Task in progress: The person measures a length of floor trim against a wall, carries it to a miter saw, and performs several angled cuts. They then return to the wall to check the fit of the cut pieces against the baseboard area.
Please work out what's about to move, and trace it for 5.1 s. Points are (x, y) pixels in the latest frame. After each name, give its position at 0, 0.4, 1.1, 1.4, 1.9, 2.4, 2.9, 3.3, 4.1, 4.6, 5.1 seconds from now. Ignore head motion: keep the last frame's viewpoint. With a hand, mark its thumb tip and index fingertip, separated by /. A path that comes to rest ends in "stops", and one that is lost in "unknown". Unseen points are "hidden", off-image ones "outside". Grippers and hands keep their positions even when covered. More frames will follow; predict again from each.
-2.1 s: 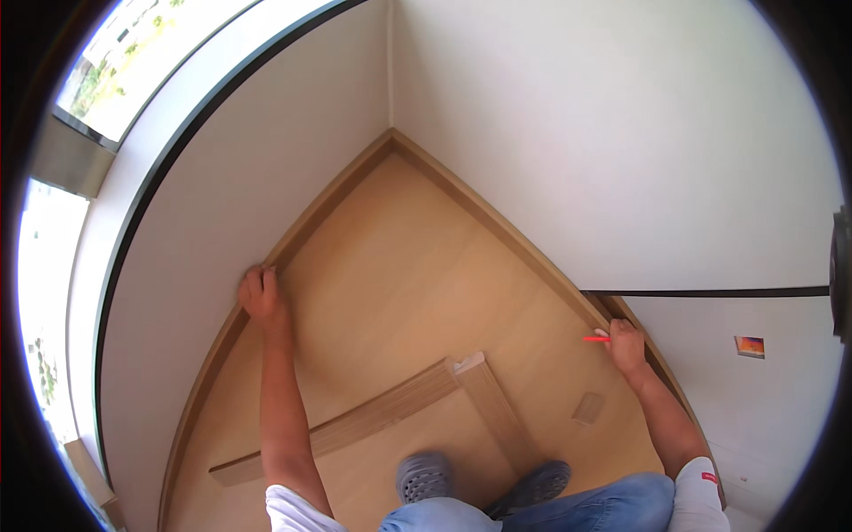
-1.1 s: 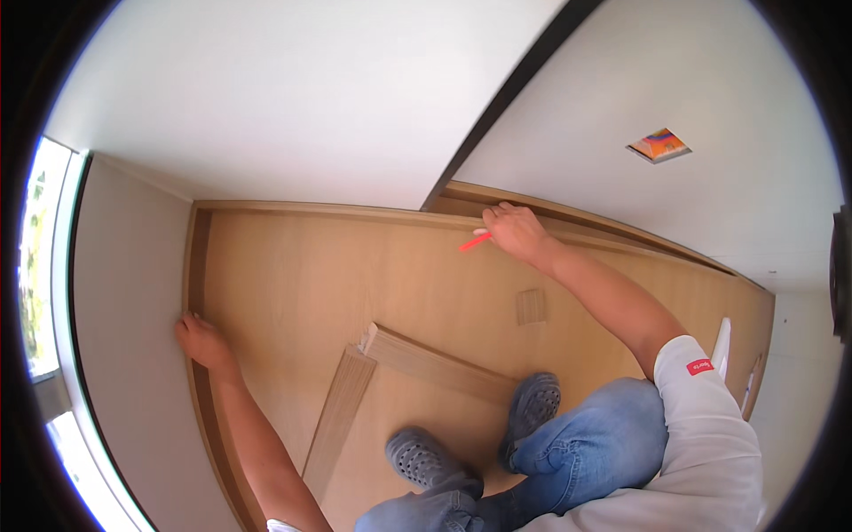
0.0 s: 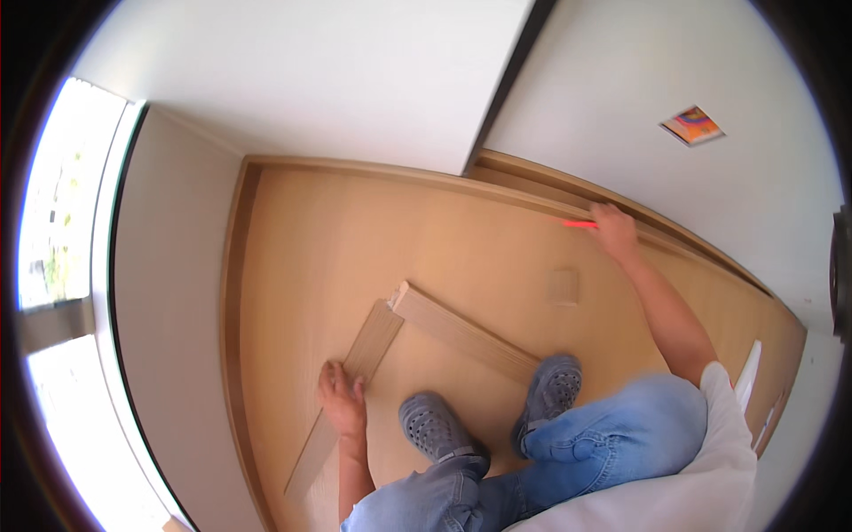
long wood-grain trim board: (532, 202) (519, 214) (524, 132) hidden hidden hidden hidden hidden hidden hidden outside
red pencil: (579, 225) (639, 253) hidden hidden hidden hidden hidden hidden hidden hidden outside
left hand: (358, 383)/(337, 365) (366, 383)/(340, 363) outside outside outside unknown
right hand: (590, 225)/(597, 212) (643, 257)/(653, 253) unknown

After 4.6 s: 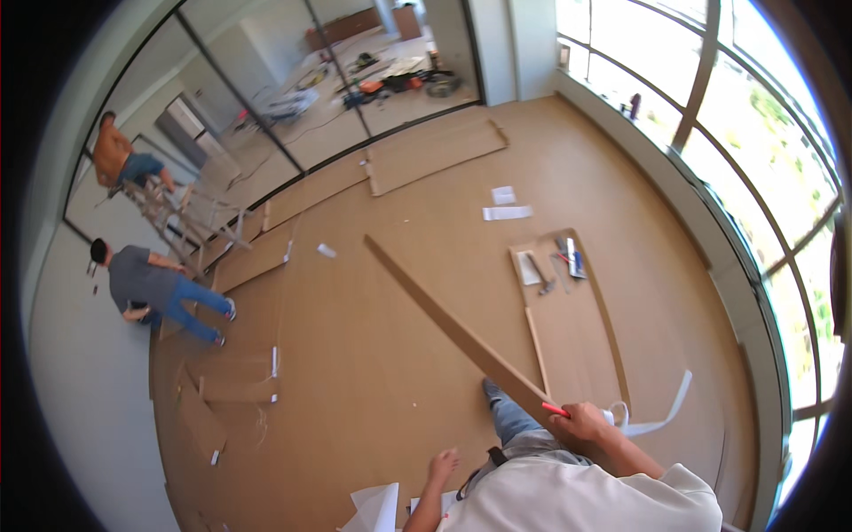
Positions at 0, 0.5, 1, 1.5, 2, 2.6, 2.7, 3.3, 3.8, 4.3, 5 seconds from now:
long wood-grain trim board: (519, 387) (424, 269) (353, 200) (331, 147) (320, 124) (315, 103) (320, 101) (320, 74) (318, 64) (320, 55) (313, 56)
red pencil: (555, 410) (443, 273) (366, 200) (338, 141) (326, 119) (318, 100) (324, 99) (323, 72) (319, 63) (321, 54) (314, 55)
left hand: (453, 448)/(457, 454) (382, 426)/(381, 428) (278, 301)/(280, 307) (290, 239)/(294, 242) (284, 209)/(284, 213) (274, 127)/(276, 130) (282, 122)/(283, 125) (284, 117)/(283, 120) (285, 103)/(286, 104) (294, 94)/(295, 96) (286, 82)/(287, 82)
right hand: (552, 422)/(561, 421) (436, 278)/(454, 286) (359, 203)/(370, 212) (332, 143)/(340, 149) (320, 121)/(326, 124) (313, 101)/(317, 105) (318, 100)/(322, 103) (319, 73)/(321, 76) (316, 64)/(316, 66) (318, 55)/(320, 57) (312, 56)/(314, 57)

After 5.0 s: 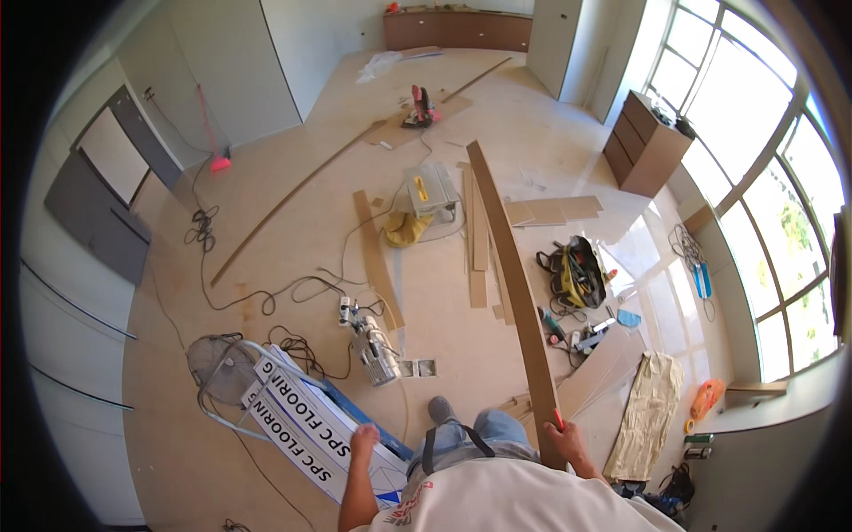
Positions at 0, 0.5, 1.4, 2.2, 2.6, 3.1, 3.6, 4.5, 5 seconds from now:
long wood-grain trim board: (541, 386) (476, 270) (367, 140) (351, 106) (356, 99) (351, 92) (378, 108) (410, 152) (414, 134)
red pencil: (558, 419) (496, 297) (368, 146) (342, 111) (346, 105) (339, 96) (366, 112) (381, 157) (405, 137)
left hand: (372, 425)/(375, 428) (353, 319)/(350, 323) (274, 215)/(274, 219) (279, 134)/(277, 138) (282, 118)/(279, 121) (341, 59)/(342, 60) (365, 71)/(367, 73) (413, 113)/(417, 110) (415, 112)/(417, 113)
right hand: (549, 427)/(555, 432) (486, 301)/(502, 311) (368, 146)/(375, 152) (342, 111)/(343, 116) (343, 105)/(344, 107) (336, 95)/(336, 98) (365, 113)/(365, 114) (380, 157)/(380, 157) (403, 138)/(404, 139)

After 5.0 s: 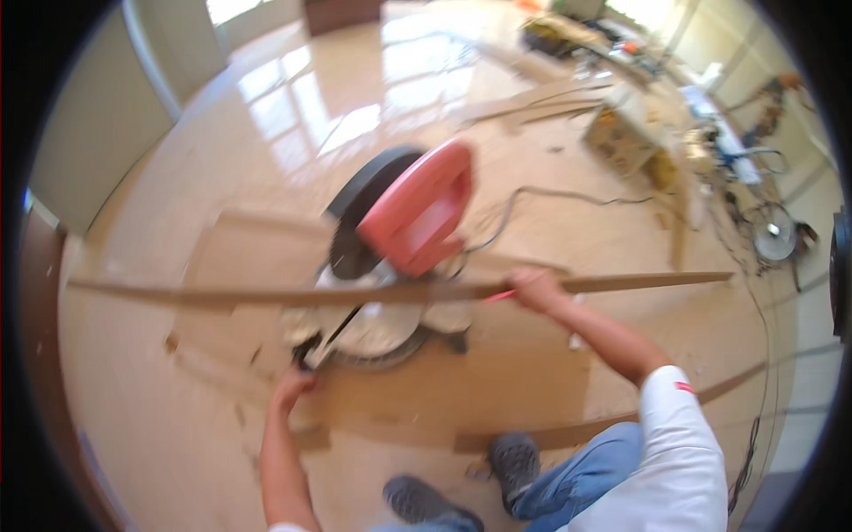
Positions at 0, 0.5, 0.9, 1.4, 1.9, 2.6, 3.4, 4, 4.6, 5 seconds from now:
long wood-grain trim board: (453, 291) (451, 296) (426, 299) (429, 296) (420, 298) (429, 293) stops
red pencil: (499, 297) (449, 308) (454, 302) (460, 299) (492, 300) (492, 291) (492, 294) (492, 293) (485, 295) (481, 235)
red miter saw: (379, 259) (372, 256) (339, 261) (345, 264) (335, 261) stops
left hand: (315, 379)/(313, 371) (339, 391)/(337, 379) (443, 356)/(439, 364) (455, 353)/(455, 362) (288, 317)/(278, 304) (299, 307)/(290, 299) (319, 308)/(312, 296) (315, 308)/(313, 298) (310, 310)/(306, 300) (322, 308)/(314, 298)
right hand: (515, 288)/(516, 286) (463, 300)/(463, 290) (469, 300)/(466, 288) (468, 299)/(466, 283) (500, 294)/(505, 286) (502, 284)/(511, 279) (503, 287)/(510, 281) (502, 286)/(508, 281) (495, 286)/(502, 280) (473, 235)/(472, 235)

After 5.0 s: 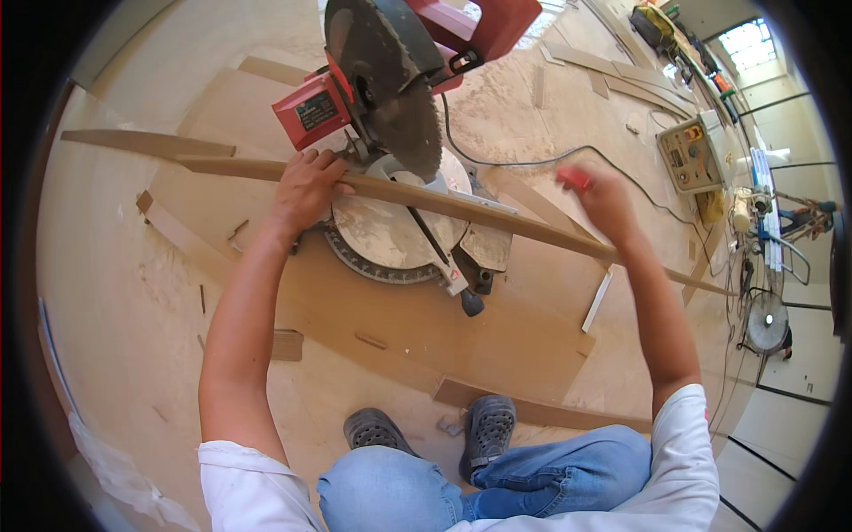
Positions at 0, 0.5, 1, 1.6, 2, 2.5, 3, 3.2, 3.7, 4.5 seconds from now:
long wood-grain trim board: (479, 214) (482, 215) (491, 217) (497, 221) (494, 218) (499, 220) (518, 225) (515, 228) (624, 263) (557, 236)
red pencil: (572, 178) hidden hidden hidden hidden hidden (576, 70) (587, 94) (591, 202) hidden
red miter saw: (389, 133) (392, 134) (399, 146) (402, 152) (405, 154) (407, 153) (410, 165) (408, 175) (410, 189) (387, 130)
left hand: (345, 189)/(339, 173) (341, 187)/(335, 172) (341, 187)/(331, 173) (343, 186)/(332, 175) (342, 185)/(332, 173) (343, 186)/(333, 172) (343, 186)/(334, 170) (343, 185)/(332, 170) (344, 183)/(333, 169) (320, 179)/(328, 171)
right hand: (565, 173)/(561, 173) outside outside/(457, 3) (464, 10)/(470, 20) (462, 7)/(464, 13) (470, 19)/(472, 13) (508, 83)/(510, 64) (517, 120)/(526, 88) (525, 205)/(546, 170) outside

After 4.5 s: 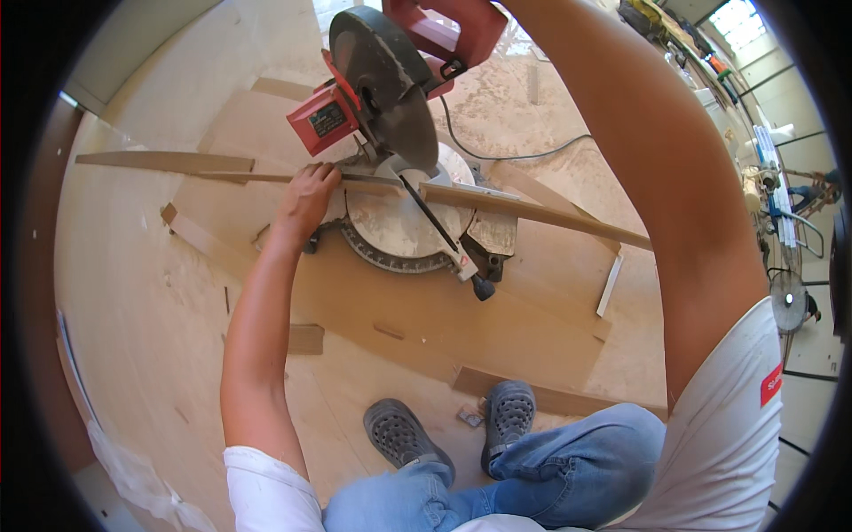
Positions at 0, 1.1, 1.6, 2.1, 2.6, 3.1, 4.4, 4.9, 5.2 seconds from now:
long wood-grain trim board: (559, 218) (596, 268) (589, 277) (569, 259) (577, 291) (581, 319) stops
red pencil: hidden (613, 249) (606, 259) (588, 240) (583, 272) (604, 279) hidden hidden hidden
red miter saw: (393, 133) (389, 152) (389, 152) (389, 152) (389, 152) (389, 152) (408, 145) (410, 148) (415, 151)
short wood-grain trim piece: (296, 180) (295, 456) (301, 429) (302, 413) (274, 316) (299, 180) (301, 178) stops
left hand: (335, 180)/(342, 173) (312, 449)/(294, 444) (325, 421)/(305, 417) (339, 401)/(315, 394) (297, 310)/(298, 294) (335, 186)/(348, 170) (356, 184)/(345, 174) stops
right hand: outside (605, 267)/(626, 266) (597, 273)/(624, 275) (579, 250)/(599, 255) (575, 287)/(593, 288) (601, 289)/(604, 278) (439, 2)/(446, 13) (445, 9)/(452, 15) (456, 13)/(464, 21)

